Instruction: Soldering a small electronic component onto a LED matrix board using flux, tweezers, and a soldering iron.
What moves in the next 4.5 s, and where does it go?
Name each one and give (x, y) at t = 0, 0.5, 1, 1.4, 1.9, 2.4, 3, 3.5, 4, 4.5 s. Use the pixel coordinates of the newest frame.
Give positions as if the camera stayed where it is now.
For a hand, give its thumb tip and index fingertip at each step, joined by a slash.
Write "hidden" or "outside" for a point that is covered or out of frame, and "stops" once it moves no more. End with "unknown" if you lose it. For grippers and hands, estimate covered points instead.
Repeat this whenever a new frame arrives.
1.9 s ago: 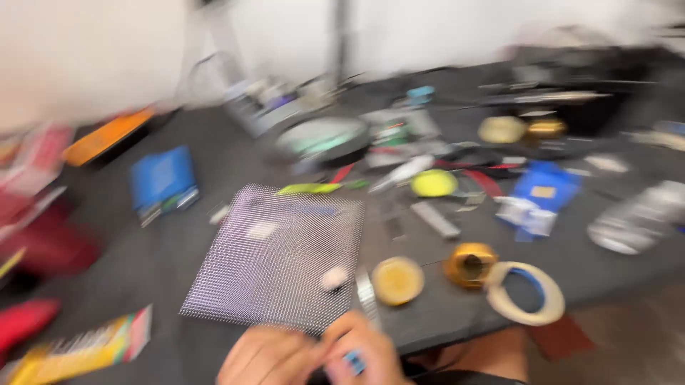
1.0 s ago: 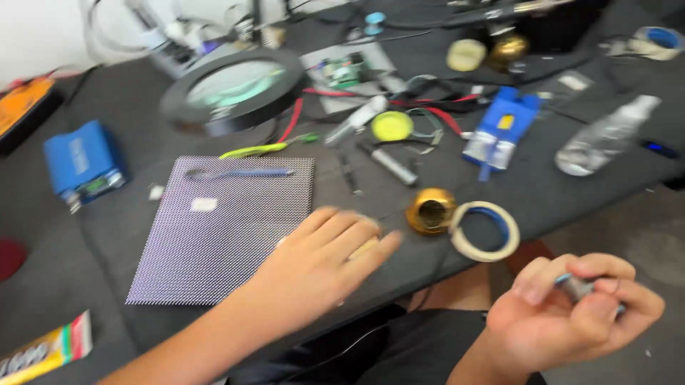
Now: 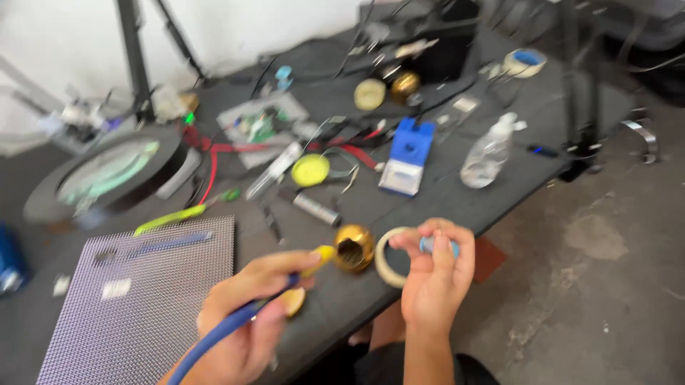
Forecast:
blue and yellow soldering iron: (291, 278) (303, 275) (294, 270) outside outside outside outside outside outside outside
light blue solder wire spool: (439, 247) (369, 252) (364, 249) (326, 303) (246, 350) (243, 346) (244, 350) stops
left hand: (277, 303)/(284, 285) (310, 274)/(327, 261) (303, 268)/(314, 257) outside outside outside outside outside outside outside
right hand: (440, 235)/(436, 237) (355, 240)/(357, 240) (349, 238)/(349, 238) (305, 289)/(318, 286) (219, 347)/(221, 347) (220, 342)/(227, 334) (225, 348)/(232, 340) (227, 354)/(234, 344) stops

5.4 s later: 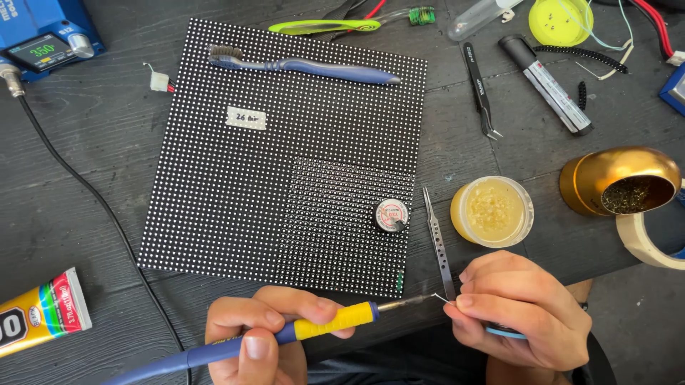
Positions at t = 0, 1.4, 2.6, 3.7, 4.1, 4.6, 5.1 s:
blue and yellow soldering iron: (293, 330) (293, 331) outside (374, 376) (378, 373) (386, 361) (387, 361)
light blue solder wire spool: (504, 330) (505, 330) (567, 245) (545, 242) stops
straight silver tweezers: (438, 243) (438, 243) (438, 243) (501, 308) (524, 301) (484, 288) (480, 287)
left hand: (254, 333)/(275, 324) (256, 333)/(276, 326) outside (383, 374)/(393, 379) (389, 373)/(396, 378) (396, 379)/(399, 357) (397, 374)/(388, 359)
right hand: (451, 310)/(466, 298) (454, 310)/(469, 297) (551, 254)/(571, 220) (514, 326)/(505, 308) (464, 299)/(457, 281) (436, 291)/(424, 274) (432, 291)/(421, 278)

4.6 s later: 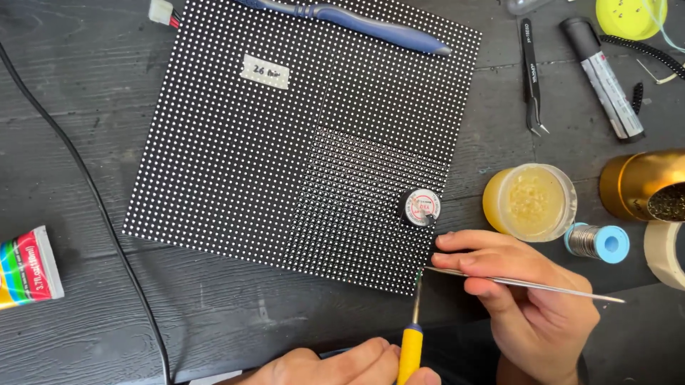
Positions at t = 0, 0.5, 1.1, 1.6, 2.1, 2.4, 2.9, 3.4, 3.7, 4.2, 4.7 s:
left hand: (418, 376)/(427, 353) (419, 369)/(409, 351) (405, 362)/(410, 354) (403, 369)/(409, 358) (404, 367)/(409, 356) (410, 360)/(399, 349) (409, 359)/(411, 351) (407, 362)/(403, 353) (403, 361)/(411, 352) (402, 363)/(409, 357) (404, 362)/(414, 351)
right hand: (478, 284)/(463, 264) (472, 283)/(459, 267) (468, 282)/(456, 266) (465, 284)/(457, 267) stops

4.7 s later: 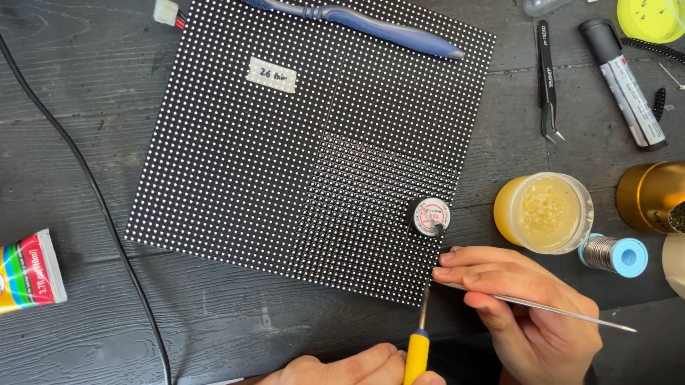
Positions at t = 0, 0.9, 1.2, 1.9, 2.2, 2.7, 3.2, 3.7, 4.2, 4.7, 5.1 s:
left hand: (414, 373)/(424, 361) (415, 375)/(420, 366) (418, 375)/(422, 362) (411, 382)/(426, 364) (402, 383)/(425, 363) (412, 376)/(429, 361) outside/(436, 365) (402, 381)/(431, 362) (403, 383)/(405, 366) (397, 382)/(437, 366) (406, 376)/(441, 364)

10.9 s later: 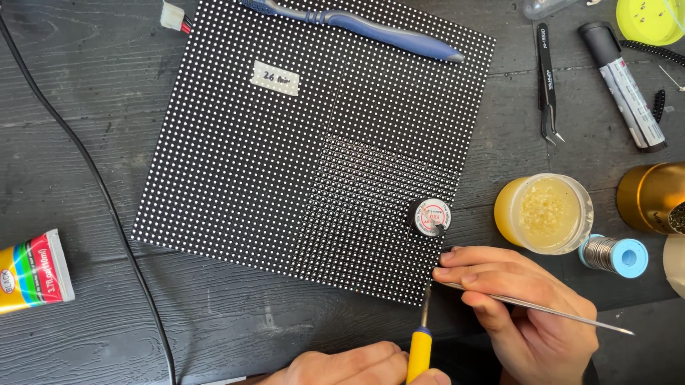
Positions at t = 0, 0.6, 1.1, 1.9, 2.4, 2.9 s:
blue and yellow soldering iron: (420, 357) (419, 357) (419, 358) (421, 357) (411, 355) (388, 361)
straight silver tweezers: (532, 307) (533, 307) (533, 307) (535, 307) (535, 303) (607, 336)
left hand: (411, 372)/(446, 365) (406, 375)/(442, 368) (402, 380)/(443, 367) (415, 366)/(444, 364) (406, 369)/(428, 367) outside/(409, 382)
right hand: (476, 299)/(467, 282) (476, 298)/(467, 283) (476, 299)/(470, 283) (475, 297)/(469, 284) (475, 295)/(470, 280) (565, 342)/(521, 319)

